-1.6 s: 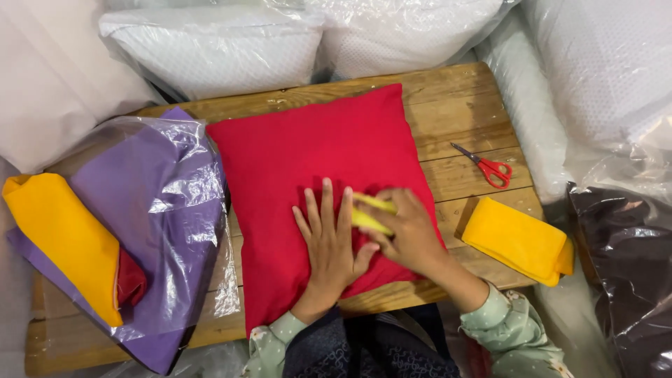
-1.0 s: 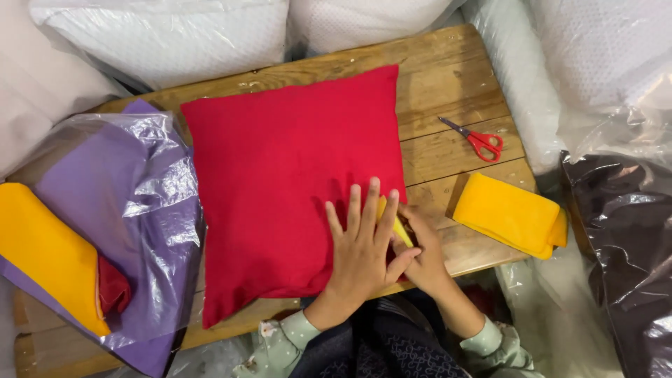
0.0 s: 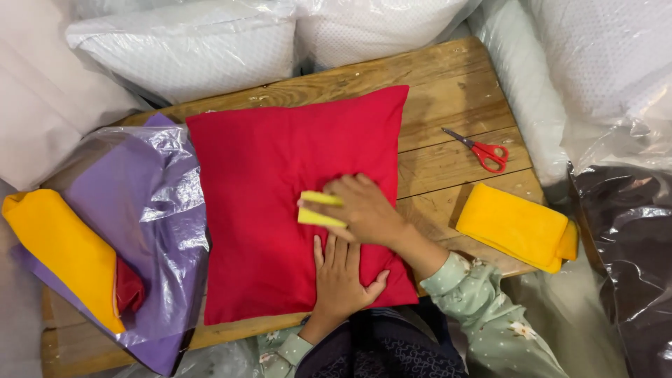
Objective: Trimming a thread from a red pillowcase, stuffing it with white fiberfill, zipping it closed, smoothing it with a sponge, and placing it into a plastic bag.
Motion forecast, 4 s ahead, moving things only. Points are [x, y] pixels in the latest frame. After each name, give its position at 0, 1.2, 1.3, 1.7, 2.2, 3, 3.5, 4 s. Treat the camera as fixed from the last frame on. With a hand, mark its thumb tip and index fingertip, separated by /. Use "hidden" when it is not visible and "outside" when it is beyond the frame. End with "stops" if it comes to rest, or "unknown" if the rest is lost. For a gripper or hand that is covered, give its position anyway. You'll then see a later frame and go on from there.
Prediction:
red pillow: [299, 208] [278, 204] [275, 204] [278, 219] [270, 222] [283, 257] [281, 257] [284, 263]
yellow sponge: [320, 209] [398, 156] [412, 149] [366, 141] [349, 188] [351, 362] [411, 222] [462, 146]
left hand: [386, 269]/[358, 237] [367, 291]/[363, 253] [385, 259]/[405, 245] [353, 299]/[354, 279] [308, 313]/[294, 323] [300, 349]/[299, 358] [281, 349]/[282, 356] outside
right hand: [321, 221]/[301, 201] [388, 168]/[395, 153] [403, 156]/[409, 140] [362, 148]/[371, 133] [346, 201]/[357, 184] [356, 377]/[350, 333] [406, 241]/[430, 208] [474, 145]/[451, 128]

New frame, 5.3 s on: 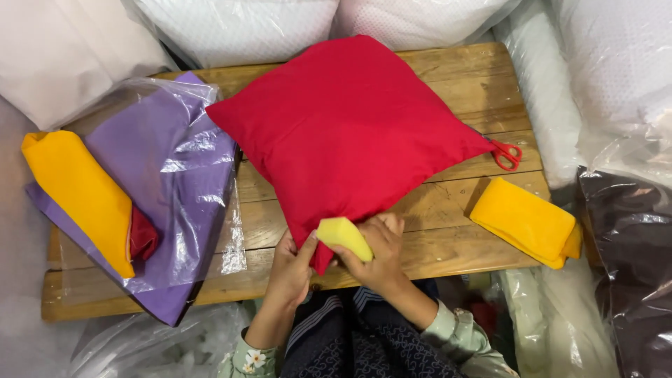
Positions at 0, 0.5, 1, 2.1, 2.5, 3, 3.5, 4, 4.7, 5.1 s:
red pillow: [344, 136] [342, 144] [334, 157] [302, 175] [302, 201] [300, 196] [295, 189] [322, 191] stops
yellow sponge: [343, 237] [339, 263] [421, 205] [410, 252] [406, 180] [396, 174] [399, 159] [445, 211] [450, 182] [370, 154]
left hand: [317, 231]/[316, 220] [313, 239]/[308, 242] [308, 250]/[302, 255] [367, 255]/[372, 256] [349, 310]/[352, 294] [317, 284]/[309, 293] [329, 259]/[331, 256] [404, 307]/[394, 282] [334, 227]/[300, 193] [344, 236]/[291, 196]
right hand: [330, 247]/[350, 236] [332, 281]/[342, 256] [418, 214]/[429, 203] [417, 257]/[410, 250] [408, 182]/[412, 189] [395, 180]/[407, 181] [397, 163]/[408, 160] [442, 227]/[459, 205] [443, 183]/[462, 192] [369, 164]/[389, 155]

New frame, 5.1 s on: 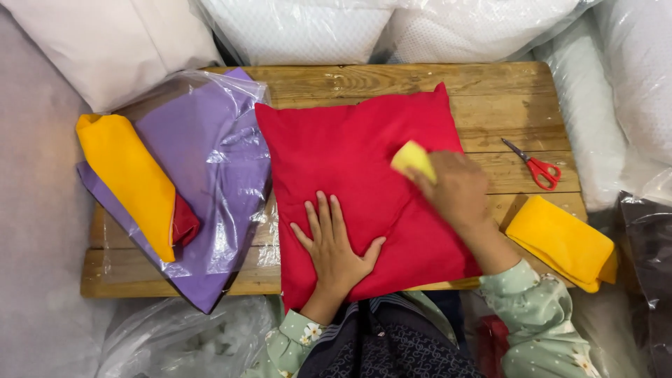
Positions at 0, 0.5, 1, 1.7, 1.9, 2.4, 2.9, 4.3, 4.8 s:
yellow sponge: [414, 163] [359, 188] [324, 223] [294, 188] [365, 87] [391, 156] [378, 221] [519, 257] [493, 191]
left hand: [380, 241]/[334, 197] [377, 238]/[335, 197] [379, 239]/[338, 198] [381, 237]/[337, 202] [382, 235]/[334, 197] [382, 234]/[336, 197] [378, 237]/[335, 199] [299, 245]/[300, 248] [372, 264]/[369, 207]
right hand: [412, 172]/[432, 165] [359, 198]/[368, 181] [322, 238]/[330, 211] [296, 199]/[299, 177] [363, 94]/[375, 83] [391, 163]/[400, 147] [377, 229]/[387, 212] [513, 257]/[516, 256] [491, 189]/[507, 199]

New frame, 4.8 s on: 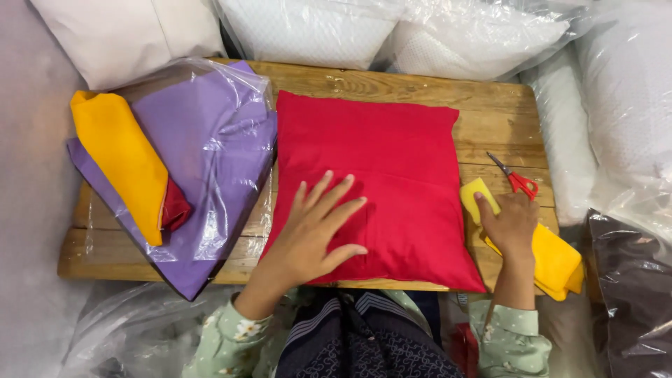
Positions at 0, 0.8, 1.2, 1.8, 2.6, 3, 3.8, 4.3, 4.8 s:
clear plastic bag: [191, 163] [191, 163] [191, 163] [191, 163] [210, 147] [163, 130] [332, 182] [322, 186] [337, 193]
left hand: [366, 255]/[366, 201] [378, 194]/[369, 161] [307, 181]/[277, 156] [280, 142]/[273, 134] [217, 108]/[220, 109] [80, 41]/[99, 52] [380, 241]/[388, 212] [367, 266]/[368, 227] [391, 323]/[395, 257]
right hand: [477, 196]/[492, 208] [376, 188]/[381, 158] [415, 177]/[427, 147] [440, 161]/[455, 134] [447, 167]/[446, 149] [445, 170]/[445, 153] [452, 164]/[445, 148] [412, 222]/[406, 206] [452, 216]/[443, 191]

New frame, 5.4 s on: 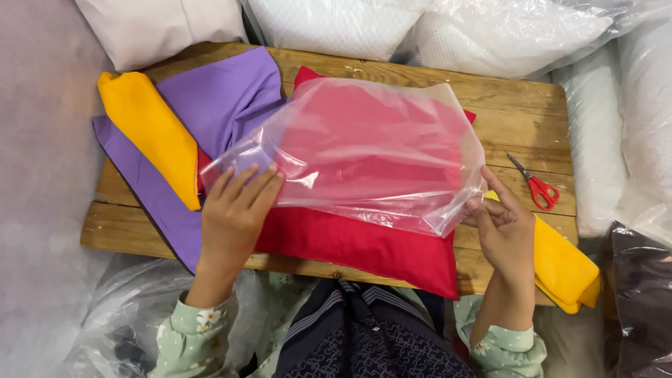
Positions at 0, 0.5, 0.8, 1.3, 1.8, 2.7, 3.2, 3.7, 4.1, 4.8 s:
red pillow: [362, 184] [362, 184] [362, 184] [362, 184] [362, 184] [362, 184] [367, 187] [397, 223] [393, 217] [481, 229]
clear plastic bag: [357, 158] [331, 166] [336, 168] [336, 168] [338, 173] [304, 162] [287, 157] [285, 157] [284, 157] [285, 145]
left hand: [271, 192]/[282, 177] [231, 212]/[248, 192] [334, 271]/[358, 250] [378, 264]/[382, 263] [363, 282]/[368, 256] [280, 229]/[289, 210] [260, 222]/[235, 203] [260, 217]/[244, 199] [257, 223]/[238, 203] [276, 206]/[276, 183]
right hand: [474, 201]/[488, 167] [443, 249]/[459, 205] [413, 265]/[458, 210] [392, 280]/[437, 222] [395, 279]/[437, 220] [426, 246]/[463, 221] [408, 238]/[436, 205] [490, 248]/[547, 215] [394, 202]/[475, 170] [540, 241]/[586, 225]

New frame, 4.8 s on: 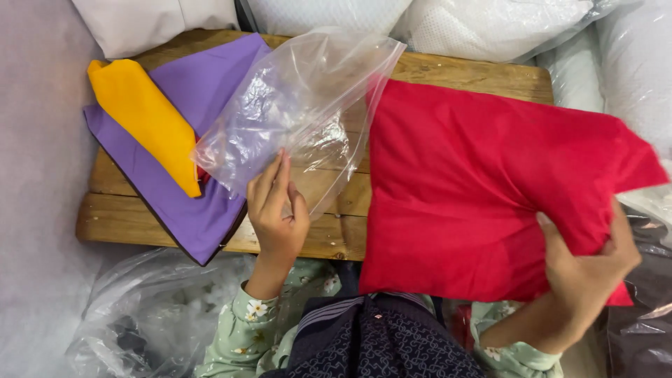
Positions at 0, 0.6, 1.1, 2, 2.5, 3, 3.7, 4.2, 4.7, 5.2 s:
red pillow: [488, 194] [464, 219] [416, 192] [369, 224] [398, 209] [394, 218] [405, 204] [415, 168] [400, 180] [387, 176]
clear plastic bag: [294, 121] [288, 105] [299, 109] [311, 144] [384, 119] [373, 118] [371, 117] [389, 113] [371, 104] [355, 95]
left hand: [284, 184]/[286, 158] [305, 166]/[310, 118] [325, 195]/[339, 163] [365, 215]/[400, 199] [306, 179]/[289, 160] [306, 184]/[297, 166] [316, 193]/[313, 169] [349, 197]/[349, 171] [328, 176]/[310, 147] [399, 134]/[408, 123]
right hand: [541, 207]/[584, 189] [507, 243]/[533, 197] [487, 112]/[489, 102] [372, 189]/[363, 164] [437, 176]/[457, 155] [446, 210]/[454, 184] [358, 204]/[377, 173] [418, 165]/[425, 142] [381, 177]/[380, 155] [363, 190]/[367, 163]

